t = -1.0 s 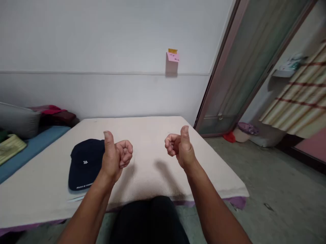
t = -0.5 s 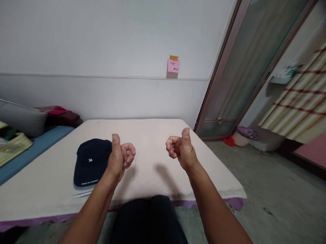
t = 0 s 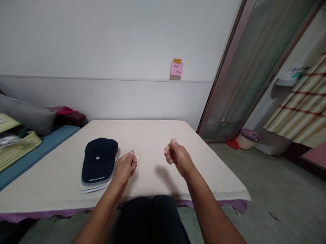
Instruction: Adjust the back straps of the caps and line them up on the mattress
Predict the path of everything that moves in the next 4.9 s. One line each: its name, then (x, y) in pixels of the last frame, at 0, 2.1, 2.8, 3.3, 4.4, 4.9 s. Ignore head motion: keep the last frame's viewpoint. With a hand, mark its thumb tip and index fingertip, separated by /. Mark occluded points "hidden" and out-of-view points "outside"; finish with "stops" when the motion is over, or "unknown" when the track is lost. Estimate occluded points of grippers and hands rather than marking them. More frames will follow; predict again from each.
navy blue baseball cap: (99, 158) hidden (100, 157) (101, 157) (107, 156) (107, 156)
right hand: (173, 139)/(166, 154) (156, 180)/(155, 180) stops

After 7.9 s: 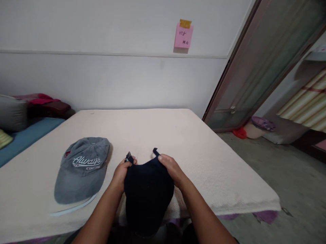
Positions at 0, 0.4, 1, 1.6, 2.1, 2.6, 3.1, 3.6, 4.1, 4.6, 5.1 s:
navy blue baseball cap: (148, 193) (151, 195) (155, 195) (156, 191) (157, 193) (158, 194) (159, 196) (160, 198) stops
left hand: (135, 164)/(134, 159) (143, 164)/(144, 164) (146, 162)/(147, 162) (148, 158)/(151, 162) (153, 163)/(154, 164) (153, 163)/(154, 166) (154, 164)/(158, 166) (155, 167)/(160, 171) (154, 166)/(158, 166) (155, 169)/(156, 170) (155, 172)/(155, 173)
right hand: (158, 159)/(159, 163) (163, 164)/(160, 160) (168, 152)/(165, 150) (162, 157)/(164, 162) (160, 158)/(162, 163) (161, 161)/(161, 165) (160, 163)/(160, 166) (160, 166)/(160, 169) (164, 166)/(162, 167) (162, 165)/(165, 166) (160, 166)/(160, 165)

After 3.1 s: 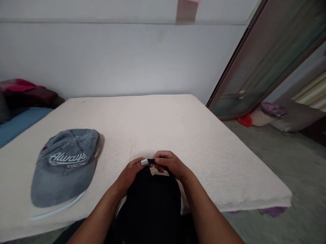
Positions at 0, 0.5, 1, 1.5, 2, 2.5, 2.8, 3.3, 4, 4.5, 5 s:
navy blue baseball cap: (152, 201) (153, 204) (152, 204) (153, 205) (152, 207) (152, 208) (152, 208) (153, 209) stops
left hand: (148, 162)/(152, 163) (149, 165)/(155, 170) (147, 164)/(152, 164) (148, 167)/(150, 168) (148, 171)/(149, 172) (148, 169)/(148, 172) (149, 173)/(151, 172) (148, 169)/(148, 177) (152, 173)/(153, 173) (149, 173)/(152, 177) (153, 176)/(154, 175)
right hand: (155, 160)/(154, 164) (154, 164)/(155, 168) (160, 164)/(158, 164) (157, 163)/(160, 163) (154, 164)/(155, 163) (154, 166)/(154, 163) (153, 166)/(153, 163) (154, 168)/(152, 164) (153, 170)/(151, 165) (155, 166)/(155, 169) (155, 170)/(156, 169)

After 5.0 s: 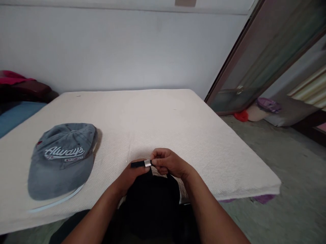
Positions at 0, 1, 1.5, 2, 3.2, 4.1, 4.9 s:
navy blue baseball cap: (152, 200) (150, 205) (144, 209) (135, 216) (131, 218) (127, 204) (132, 164)
left hand: (151, 168)/(152, 167) (149, 171)/(151, 168) (143, 174)/(145, 168) (135, 181)/(141, 173) (132, 185)/(139, 177) (113, 159)/(117, 166) (110, 150)/(110, 145)
right hand: (153, 162)/(154, 161) (144, 167)/(145, 163) (141, 167)/(141, 164) (134, 171)/(135, 168) (132, 180)/(132, 175) (140, 170)/(140, 168) (162, 162)/(155, 159)

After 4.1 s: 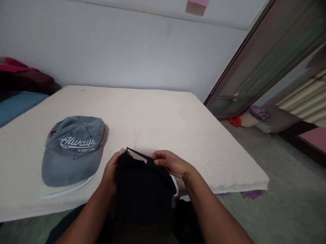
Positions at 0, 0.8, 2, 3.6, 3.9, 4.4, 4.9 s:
navy blue baseball cap: (144, 190) (143, 157) (193, 105) (204, 115) stops
gray cap with 'Always' lettering: (74, 148) (74, 148) (74, 148) (74, 148) (79, 149) (80, 148) (129, 164)
left hand: (129, 150)/(132, 156) (123, 143)/(125, 138) (139, 139)/(141, 136) (51, 158)/(46, 156) (64, 159)/(46, 156) (64, 159)/(61, 163) (111, 168)/(112, 159)
right hand: (155, 161)/(153, 160) (173, 155)/(166, 153) (207, 117)/(207, 116) unknown

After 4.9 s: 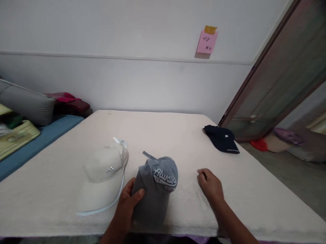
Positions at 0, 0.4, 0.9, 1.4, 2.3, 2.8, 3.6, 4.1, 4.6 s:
gray cap with 'Always' lettering: (155, 186) (163, 183) (175, 207) (173, 221) (179, 229) (177, 229) (177, 228) (178, 231) (178, 231)
left hand: (144, 188)/(141, 180) (160, 198)/(159, 181) (163, 191)/(166, 187) (168, 183)/(173, 187) (186, 195)/(189, 199) (182, 188)/(182, 191) (179, 187)/(178, 193) (181, 191)/(180, 198) (182, 192)/(181, 201)
right hand: (201, 174)/(198, 173) (183, 177)/(174, 181) (191, 200)/(190, 200) (195, 178)/(190, 179) (186, 188)/(186, 192) (187, 182)/(185, 189) (186, 190)/(186, 196) (185, 196)/(188, 201) (186, 195)/(189, 200)

